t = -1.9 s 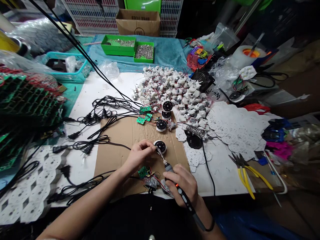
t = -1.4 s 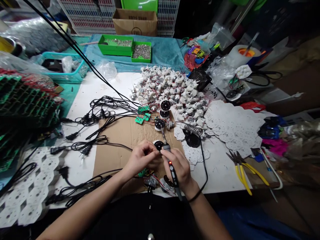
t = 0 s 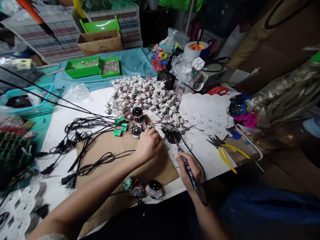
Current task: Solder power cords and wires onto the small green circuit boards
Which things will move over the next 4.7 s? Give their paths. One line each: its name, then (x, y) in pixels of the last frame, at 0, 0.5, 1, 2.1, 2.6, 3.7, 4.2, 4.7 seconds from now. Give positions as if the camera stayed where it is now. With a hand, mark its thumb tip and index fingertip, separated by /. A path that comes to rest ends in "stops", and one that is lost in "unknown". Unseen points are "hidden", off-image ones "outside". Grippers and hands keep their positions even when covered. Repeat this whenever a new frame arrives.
soldering iron: (188, 168) (189, 165) (190, 165) (188, 165) (191, 163) (191, 164) (193, 166) (182, 172)
black power cord: (100, 161) (111, 162) (112, 162) (110, 163) (110, 163) (109, 163) (109, 163) (100, 168)
left hand: (162, 140)/(160, 142) (165, 136)/(164, 138) (166, 136)/(165, 138) (165, 136)/(163, 137) (164, 136)/(164, 137) (164, 136)/(164, 137) (161, 144)/(160, 148) (146, 165)/(146, 161)
right hand: (180, 157)/(178, 153) (179, 153)/(177, 149) (180, 152)/(177, 148) (179, 152)/(176, 149) (181, 150)/(178, 147) (180, 151)/(178, 149) (184, 155)/(181, 151) (176, 160)/(169, 156)

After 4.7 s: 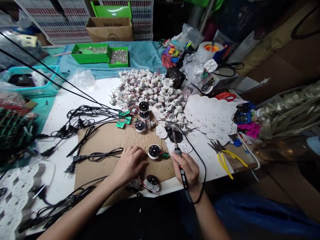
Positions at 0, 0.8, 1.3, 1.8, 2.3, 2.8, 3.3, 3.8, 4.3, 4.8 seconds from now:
soldering iron: (182, 171) (154, 158) (155, 152) (154, 154) (156, 151) (157, 150) (157, 150) (158, 151) (157, 150) (169, 171)
round black and white module: (154, 151) (147, 150) (150, 145) (149, 144) (150, 142) stops
small green circuit board: (165, 155) (134, 161) hidden hidden hidden hidden hidden hidden hidden hidden
black power cord: (100, 157) (79, 154) (83, 154) stops
left hand: (146, 160)/(146, 156) (114, 151)/(115, 154) (138, 153)/(141, 149) (139, 152)/(143, 152) (144, 151)/(145, 151) (142, 146)/(141, 148) (144, 146)/(142, 148) stops
right hand: (176, 159)/(171, 154) (148, 157)/(144, 146) (152, 150)/(144, 140) (151, 149)/(145, 140) (152, 147)/(148, 137) (153, 146)/(150, 137) (153, 146)/(151, 136) (153, 146)/(150, 137) (153, 147)/(150, 136) (162, 170)/(158, 156)

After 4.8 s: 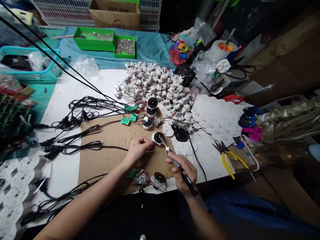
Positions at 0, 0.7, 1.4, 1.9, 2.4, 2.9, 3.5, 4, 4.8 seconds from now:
soldering iron: (181, 170) (178, 173) (180, 173) (178, 173) (185, 178) (178, 166) (164, 147) (166, 147) (164, 142)
black power cord: (86, 147) (86, 147) (86, 147) (86, 147) (86, 147) (86, 147) (86, 147) (86, 147) (79, 145)
left hand: (154, 143)/(151, 145) (154, 144)/(151, 145) (154, 144)/(151, 146) (154, 144)/(151, 145) (154, 144)/(151, 146) (154, 144)/(151, 146) (154, 144)/(150, 146) (154, 144)/(149, 146) (113, 146)/(116, 149)
right hand: (174, 168)/(169, 154) (167, 162)/(163, 155) (169, 159)/(163, 154) (168, 160)/(163, 154) (176, 166)/(170, 159) (170, 157)/(170, 147) (161, 144)/(159, 131) (161, 144)/(160, 130) (160, 141)/(160, 129)

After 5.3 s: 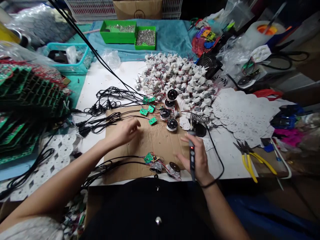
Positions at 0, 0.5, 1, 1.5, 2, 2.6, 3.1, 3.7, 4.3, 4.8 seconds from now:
soldering iron: (192, 151) (179, 169) (179, 145) (181, 143) (180, 148) (178, 174) stops
round black and white module: (174, 169) (173, 164) (175, 140) (175, 135) (172, 135) (173, 139) stops
black power cord: (102, 169) (74, 187) (71, 191) (89, 178) (85, 178) (82, 176) (84, 176) (86, 176) (88, 175) (89, 174)
left hand: (137, 129)/(138, 128) (138, 161)/(142, 157) (142, 166)/(140, 168) (149, 156)/(146, 156) (146, 148)/(145, 148) (149, 148)/(146, 149) (147, 149)/(147, 150) (148, 145)/(147, 149) (147, 149)/(147, 150) (147, 150)/(148, 151)
right hand: (175, 150)/(186, 133) (175, 166)/(171, 154) (176, 144)/(175, 132) (178, 141)/(178, 129) (175, 144)/(175, 134) (167, 165)/(162, 162) stops

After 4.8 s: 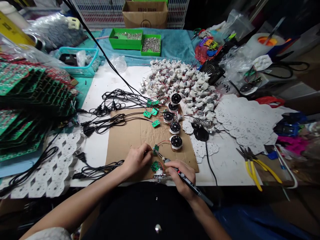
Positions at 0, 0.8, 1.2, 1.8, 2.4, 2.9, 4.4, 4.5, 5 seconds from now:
soldering iron: (182, 176) (185, 175) (185, 173) (178, 168) (171, 161) (186, 169) (168, 160) (173, 162) (188, 173)
small green circuit board: (155, 149) (155, 149) (156, 149) (156, 149) (156, 149) (157, 149) hidden (161, 151) (164, 149)
black power cord: (97, 171) (97, 171) (97, 171) (98, 170) (100, 171) (103, 169) (105, 168) (105, 168) (108, 166)
left hand: (149, 152)/(150, 153) (151, 149)/(151, 152) (152, 149)/(151, 153) (153, 151)/(153, 154) (152, 152)/(153, 153) (156, 151)/(155, 154) (160, 151)/(158, 154) (160, 151)/(158, 154) (163, 149)/(156, 151)
right hand: (170, 167)/(165, 165) (173, 166)/(168, 165) (174, 165)/(168, 163) (168, 158)/(165, 153) (166, 152)/(160, 145) (179, 158)/(178, 154) (165, 153)/(160, 146) (169, 152)/(166, 146) (181, 161)/(181, 157)

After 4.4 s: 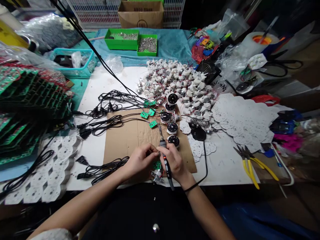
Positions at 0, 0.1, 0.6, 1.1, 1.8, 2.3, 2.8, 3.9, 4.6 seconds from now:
soldering iron: (166, 161) (171, 163) (185, 174) (183, 182) (219, 172) (220, 165) (221, 163) (219, 159) (218, 160)
black power cord: (102, 171) (102, 171) (104, 169) (103, 169) (133, 157) (146, 155) (153, 152) hidden hidden
left hand: (157, 152)/(156, 155) (157, 152)/(155, 155) (160, 150)/(154, 152) (158, 153)/(154, 155) (186, 148)/(186, 152) (194, 130)/(192, 131) (195, 133)/(194, 134) (192, 131)/(188, 130) (192, 130)/(188, 131)
right hand: (162, 154)/(157, 148) (167, 153)/(163, 147) (178, 162)/(178, 158) (173, 173)/(172, 167) (209, 158)/(208, 154) (212, 150)/(207, 145) (214, 149)/(209, 145) (210, 146)/(205, 142) (210, 147)/(204, 143)

